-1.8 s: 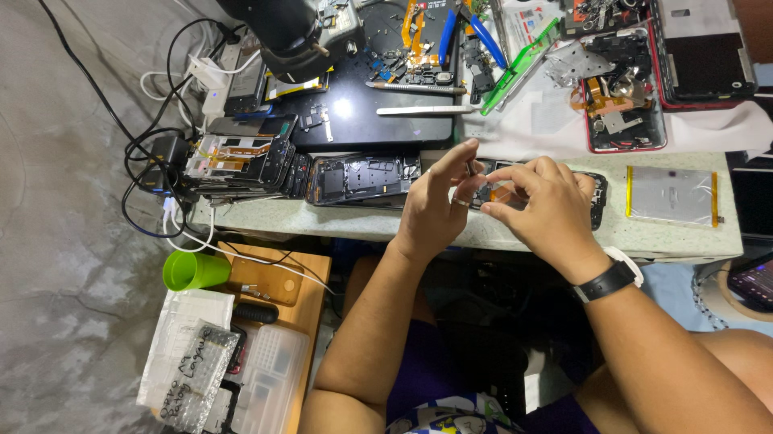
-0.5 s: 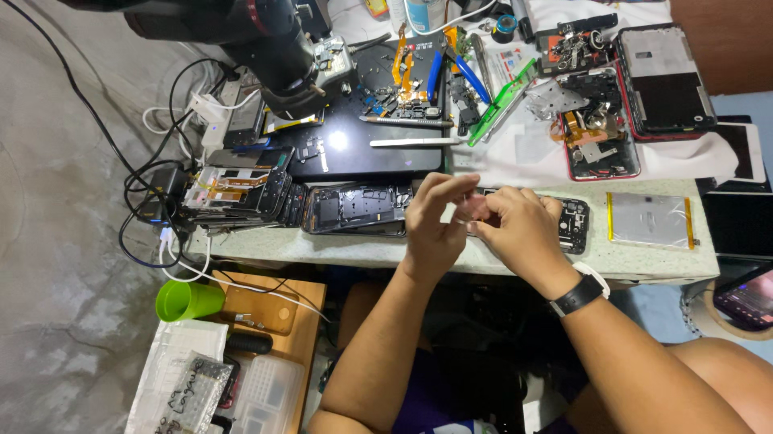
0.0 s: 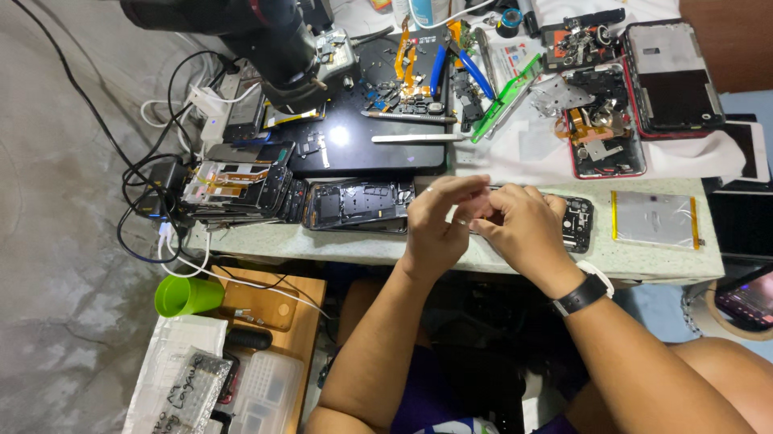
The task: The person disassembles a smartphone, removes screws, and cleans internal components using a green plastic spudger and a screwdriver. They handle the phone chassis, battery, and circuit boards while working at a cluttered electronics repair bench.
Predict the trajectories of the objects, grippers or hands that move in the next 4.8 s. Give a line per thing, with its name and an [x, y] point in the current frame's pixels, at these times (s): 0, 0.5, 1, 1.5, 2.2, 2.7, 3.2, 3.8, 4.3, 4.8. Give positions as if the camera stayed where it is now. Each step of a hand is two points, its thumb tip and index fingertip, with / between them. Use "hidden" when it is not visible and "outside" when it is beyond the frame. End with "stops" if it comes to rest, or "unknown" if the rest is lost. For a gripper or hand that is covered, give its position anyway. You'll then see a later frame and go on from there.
precision screwdriver with red cap: [470, 201] [469, 203] [468, 204] hidden hidden hidden hidden [450, 196] [409, 179] [423, 186]
left hand: [478, 195]/[482, 176] [476, 204]/[489, 181] [475, 197]/[477, 174] [478, 199]/[484, 173] [483, 206]/[490, 181] [479, 208]/[486, 176] [477, 206]/[486, 173] [459, 193]/[442, 163] [416, 180]/[371, 166] [436, 190]/[392, 174]
right hand: [472, 226]/[484, 218] [474, 226]/[480, 216] [472, 227]/[484, 221] [473, 224]/[481, 214] [474, 224]/[482, 218] [474, 223]/[480, 219] [475, 225]/[481, 221] [478, 225]/[482, 213] [473, 238]/[478, 206] [484, 245]/[480, 229]

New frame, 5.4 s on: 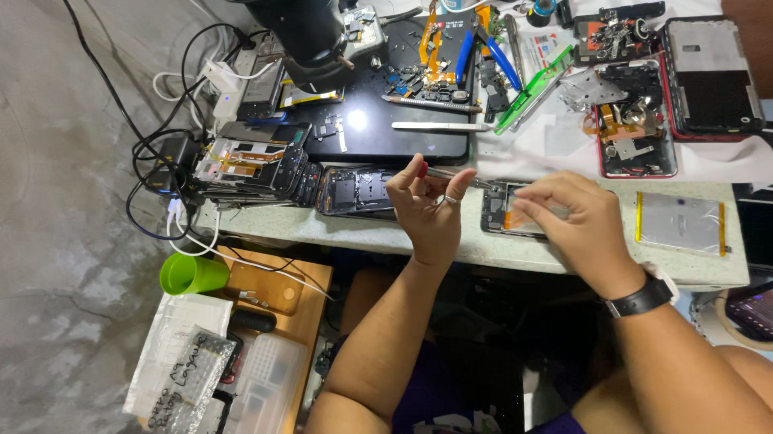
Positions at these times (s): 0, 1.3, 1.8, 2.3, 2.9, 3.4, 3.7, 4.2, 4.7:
precision screwdriver with red cap: [451, 177] [470, 183] [446, 175] [471, 167] [479, 172] stops
left hand: [468, 178]/[422, 161] [485, 184]/[442, 165] [463, 178]/[406, 164] [487, 169]/[426, 150] [495, 176]/[439, 154] [495, 177]/[439, 157] [501, 179]/[445, 159] [503, 176]/[450, 151] [504, 182]/[440, 154]
right hand: [521, 206]/[523, 197] [512, 202]/[518, 199] [550, 172]/[539, 179] [554, 183]/[543, 189] [550, 189]/[540, 189] [552, 193]/[546, 194] [551, 196]/[545, 194] [546, 197]/[548, 192] [550, 190]/[545, 187]

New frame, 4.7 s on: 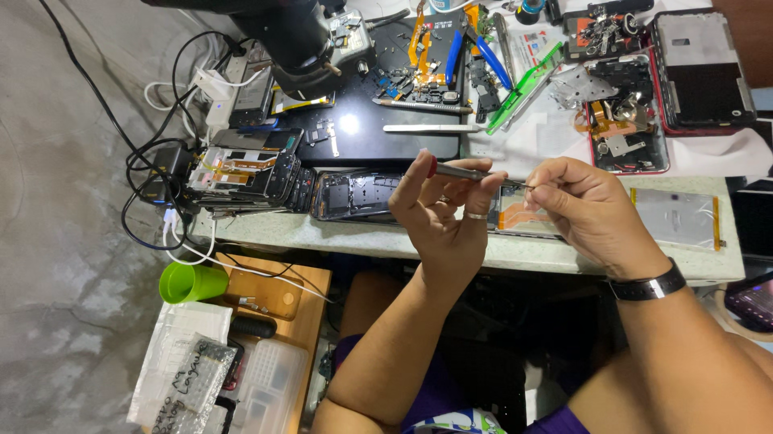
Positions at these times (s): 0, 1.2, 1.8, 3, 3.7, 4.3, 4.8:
precision screwdriver with red cap: [471, 175] [469, 184] [467, 200] [476, 192] [483, 195] hidden hidden
left hand: [494, 185]/[428, 159] [483, 191]/[460, 161] [477, 203]/[466, 173] [478, 209]/[482, 179] [479, 206]/[490, 178] [482, 216]/[500, 185] [483, 201]/[496, 178]
right hand: [541, 191]/[536, 188] [505, 242]/[507, 205] [504, 236]/[505, 205] [485, 227]/[482, 221] [479, 229]/[486, 224] stops

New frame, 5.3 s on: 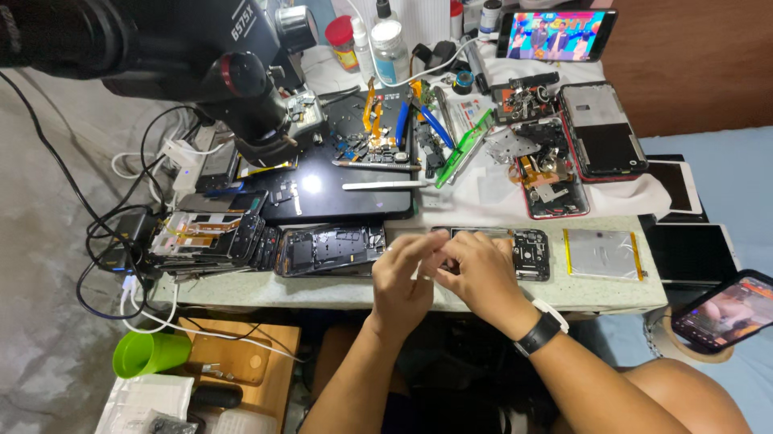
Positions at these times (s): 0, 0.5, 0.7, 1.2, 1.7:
precision screwdriver with red cap: hidden hidden hidden [383, 228] [408, 228]
left hand: [432, 257]/[438, 232] [434, 263]/[437, 240] [436, 267]/[447, 243] [394, 230]/[351, 219] [410, 226]/[373, 219]
right hand: [430, 271]/[440, 264] [434, 277]/[441, 263] [435, 278]/[446, 268] [447, 266]/[450, 251] [459, 242]/[459, 223]

